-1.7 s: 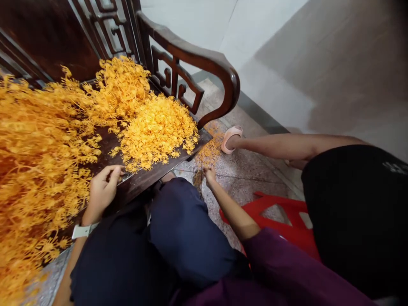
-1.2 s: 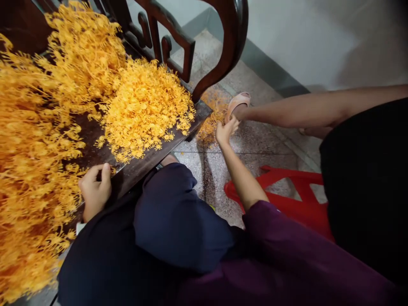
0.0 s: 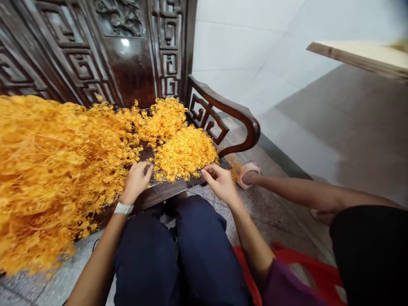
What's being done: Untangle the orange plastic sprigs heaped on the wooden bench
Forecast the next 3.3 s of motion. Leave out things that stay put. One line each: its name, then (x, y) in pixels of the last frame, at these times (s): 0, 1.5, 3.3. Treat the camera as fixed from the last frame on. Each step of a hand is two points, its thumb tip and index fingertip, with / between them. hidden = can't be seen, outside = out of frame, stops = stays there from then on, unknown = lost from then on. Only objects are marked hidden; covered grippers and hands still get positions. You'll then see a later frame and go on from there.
left hand: (153, 167)/(153, 167) (138, 118)/(140, 117) unknown
right hand: (202, 171)/(202, 174) (151, 191)/(151, 186) (164, 110)/(166, 108)

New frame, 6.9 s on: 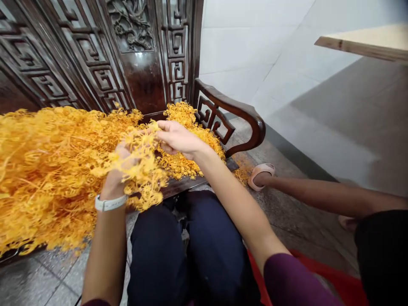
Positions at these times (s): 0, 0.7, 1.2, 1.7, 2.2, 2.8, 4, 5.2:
orange plastic branching sprig: (142, 166) (151, 166) (164, 173) (170, 181) (172, 181) (176, 179) (176, 177) (173, 179)
left hand: (151, 144)/(150, 144) (149, 168)/(141, 157) (171, 151)/(168, 157) (167, 155)/(158, 170) (175, 151)/(170, 156) (178, 152)/(174, 157) (174, 146)/(168, 160) (170, 147)/(167, 158)
right hand: (146, 136)/(148, 135) (159, 148)/(165, 144) (160, 143)/(165, 149) (191, 122)/(192, 130) (203, 127)/(202, 126) (179, 137)/(181, 144) (190, 129)/(196, 134) (185, 139)/(184, 138)

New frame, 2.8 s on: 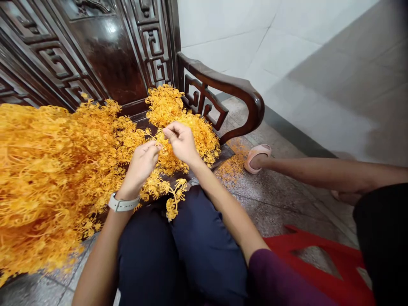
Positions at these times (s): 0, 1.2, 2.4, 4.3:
orange plastic branching sprig: (163, 180) (161, 179) (159, 180) (147, 177)
left hand: (161, 148)/(157, 154) (153, 141)/(150, 159) (150, 143)/(149, 156) (132, 145)/(130, 148)
right hand: (160, 129)/(164, 138) (174, 117)/(183, 122) (169, 131)/(169, 129) unknown

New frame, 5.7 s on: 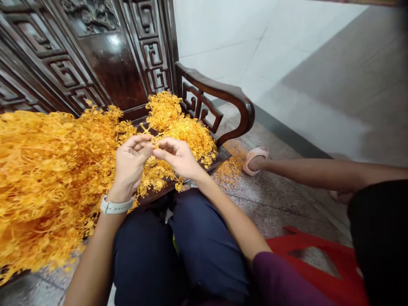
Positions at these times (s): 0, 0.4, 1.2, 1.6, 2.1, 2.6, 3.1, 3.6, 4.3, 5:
orange plastic branching sprig: (156, 170) (162, 171) (165, 173) (166, 172) (171, 175) (170, 175) (168, 176) (167, 177) (168, 176) (161, 171)
left hand: (156, 146)/(149, 140) (151, 139)/(149, 141) (160, 147)/(153, 144) (164, 145)/(156, 146) (145, 142)/(138, 145) (169, 128)/(166, 127) (182, 150)/(179, 143) (175, 145)/(167, 145) (157, 124)/(155, 123) (172, 129)/(176, 134)
right hand: (149, 155)/(153, 150) (160, 152)/(162, 155) (162, 144)/(166, 152) (166, 143)/(168, 149) (193, 131)/(191, 141) (187, 138)/(185, 145) (185, 138)/(178, 139) (169, 148)/(175, 149) (178, 148)/(176, 149) (181, 148)/(179, 134)

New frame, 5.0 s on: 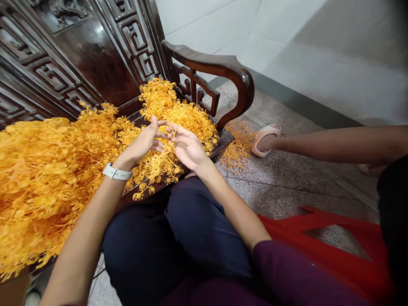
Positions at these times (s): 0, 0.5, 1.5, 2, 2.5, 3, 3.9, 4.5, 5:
orange plastic branching sprig: (156, 163) (150, 172) (155, 169) (156, 169) (137, 168) (151, 168) (150, 164) (150, 165) (154, 168)
left hand: (160, 119)/(169, 124) (148, 147)/(154, 150) (148, 152)/(150, 153) (152, 152)/(153, 154) (137, 130)/(139, 132) (158, 152)/(151, 166) (145, 146)/(145, 155) (148, 148)/(149, 154) (159, 161)/(157, 163)
right hand: (172, 138)/(168, 123) (145, 149)/(150, 146) (156, 145)/(163, 146) (175, 102)/(175, 97) (134, 157)/(142, 140) (153, 140)/(157, 141) (179, 103)/(183, 101) (145, 140)/(152, 145) (176, 123)/(179, 130)

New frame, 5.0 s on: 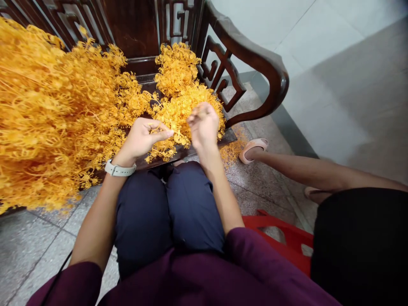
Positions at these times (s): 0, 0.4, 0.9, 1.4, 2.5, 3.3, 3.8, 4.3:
orange plastic branching sprig: (166, 140) (164, 136) (166, 138) (165, 136) (159, 135) (157, 137) (156, 139) (152, 138)
left hand: (176, 134)/(169, 136) (172, 122)/(168, 124) (177, 134)/(168, 136) (165, 122)/(162, 124) (159, 115)/(158, 118) (148, 116)/(148, 120) (148, 115)/(147, 121) (134, 104)/(132, 112)
right hand: (201, 100)/(201, 110) (180, 106)/(177, 107) (180, 110)/(184, 116) (180, 115)/(177, 115) (174, 122)/(168, 118) (163, 130)/(169, 136) (164, 136)/(170, 141) (171, 133)/(173, 137)

